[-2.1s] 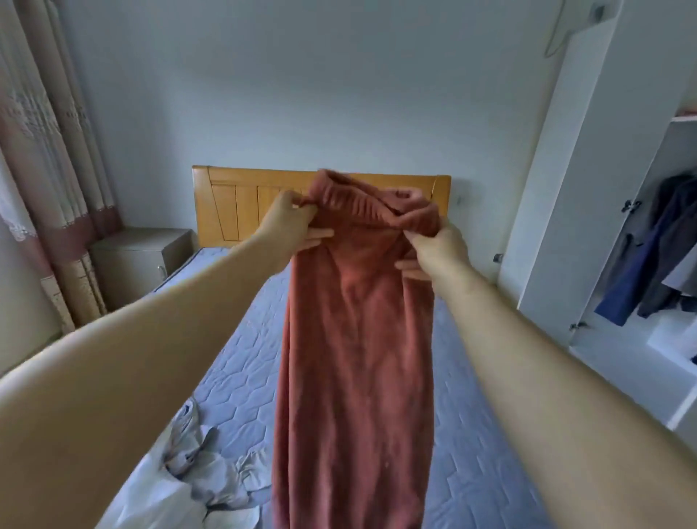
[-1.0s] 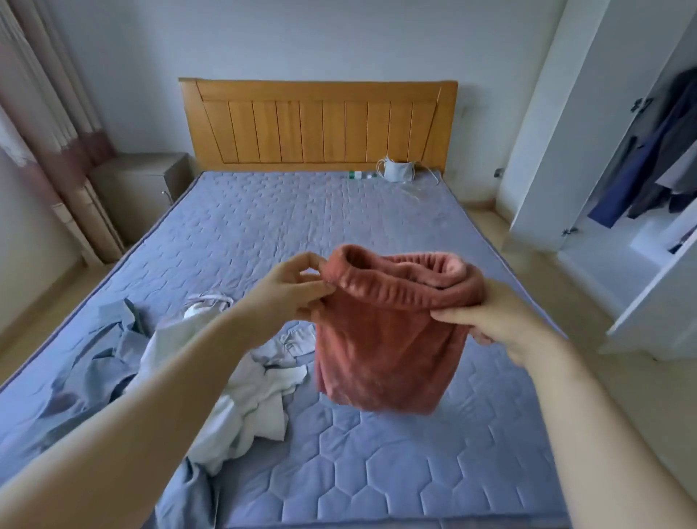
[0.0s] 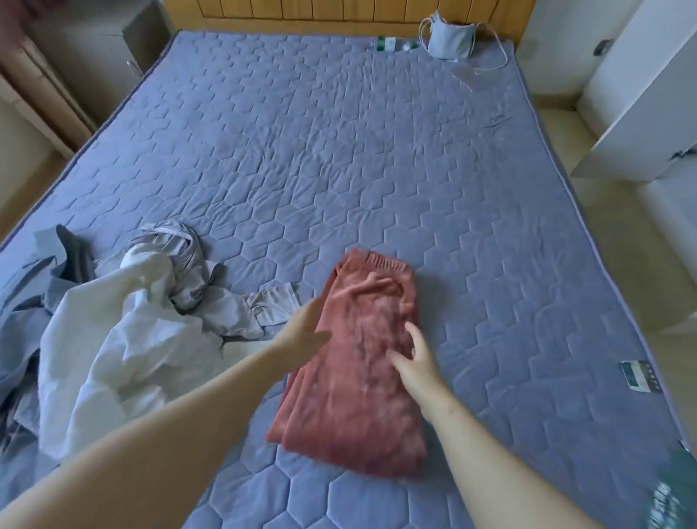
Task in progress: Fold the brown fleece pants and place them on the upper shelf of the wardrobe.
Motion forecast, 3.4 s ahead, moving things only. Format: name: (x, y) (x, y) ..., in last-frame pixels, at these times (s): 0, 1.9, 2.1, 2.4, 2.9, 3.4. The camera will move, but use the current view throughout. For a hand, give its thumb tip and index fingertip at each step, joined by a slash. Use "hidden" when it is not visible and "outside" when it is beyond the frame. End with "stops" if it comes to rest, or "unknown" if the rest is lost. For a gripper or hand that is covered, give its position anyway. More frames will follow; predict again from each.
brown fleece pants: (357, 365) (352, 469) (359, 456) (354, 397) (359, 392) (357, 391)
right hand: (383, 347)/(401, 316) outside (396, 495)/(386, 478) (402, 357)/(400, 340) (369, 369)/(379, 343) (367, 374)/(376, 352)

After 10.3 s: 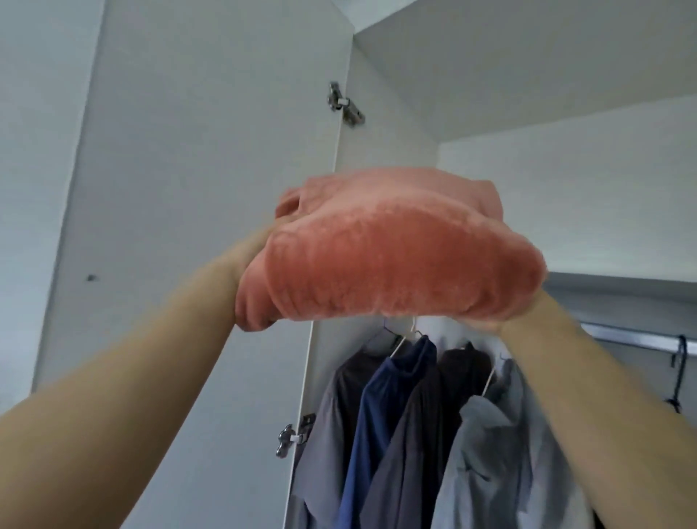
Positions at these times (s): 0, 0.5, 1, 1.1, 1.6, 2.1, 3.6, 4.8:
brown fleece pants: hidden hidden (449, 172) (436, 171) (408, 214) (403, 215) (401, 219) (413, 254)

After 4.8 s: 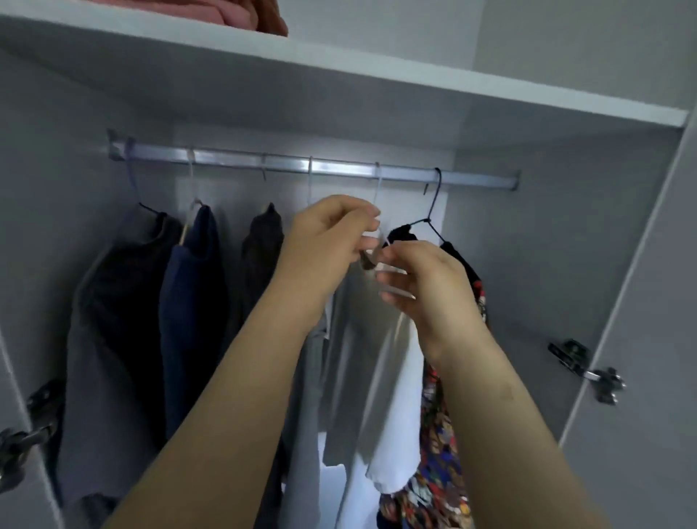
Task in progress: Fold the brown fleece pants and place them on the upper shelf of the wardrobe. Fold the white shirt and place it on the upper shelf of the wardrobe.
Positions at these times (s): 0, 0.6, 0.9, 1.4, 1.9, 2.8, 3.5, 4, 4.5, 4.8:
left hand: (372, 208)/(387, 211) outside unknown
right hand: (388, 249)/(382, 253) outside unknown

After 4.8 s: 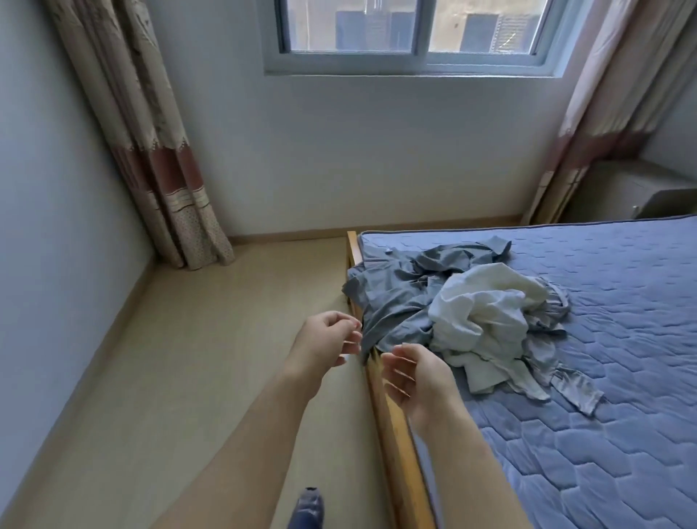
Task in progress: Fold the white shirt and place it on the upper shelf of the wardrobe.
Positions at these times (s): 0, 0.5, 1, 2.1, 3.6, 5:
white shirt: (487, 320) (487, 320) (487, 320) (490, 308) (588, 356) (589, 341)
left hand: (353, 319)/(365, 325) (398, 238)/(403, 240) (432, 241)/(435, 243) (470, 275)/(472, 272) (638, 249)/(639, 247) (649, 223)/(680, 211)
right hand: (396, 346)/(389, 349) (419, 263)/(415, 260) (453, 262)/(450, 258) (472, 285)/(479, 291) outside outside

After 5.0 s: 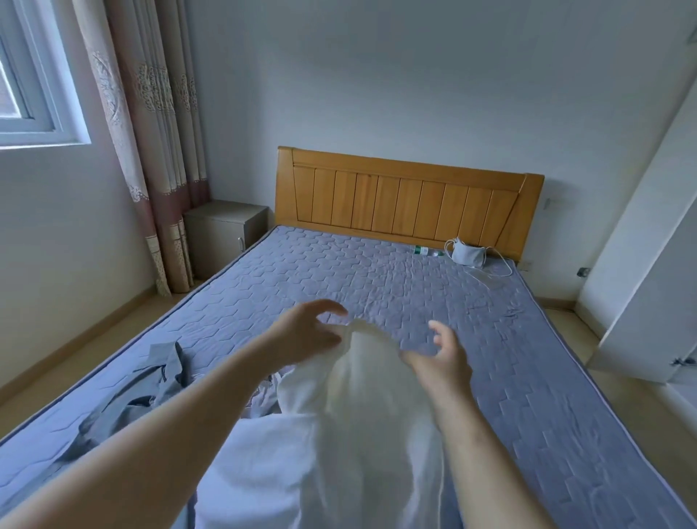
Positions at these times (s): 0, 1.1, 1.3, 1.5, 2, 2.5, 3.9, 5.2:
white shirt: (348, 436) (332, 419) (326, 431) (321, 450) (322, 455) (351, 431) (375, 327) (324, 385)
left hand: (339, 334)/(353, 312) (318, 298)/(329, 289) (310, 319)/(328, 328) (341, 362)/(339, 353) (344, 336)/(354, 329) (323, 364)/(315, 366) (307, 143)/(320, 144) (222, 181)/(231, 169)
right hand: (396, 352)/(417, 322) (414, 338)/(424, 338) (353, 359)/(368, 338) (368, 372)/(378, 377) (356, 366)/(360, 352) (435, 323)/(433, 315) (539, 193)/(525, 208) (492, 246)/(510, 245)

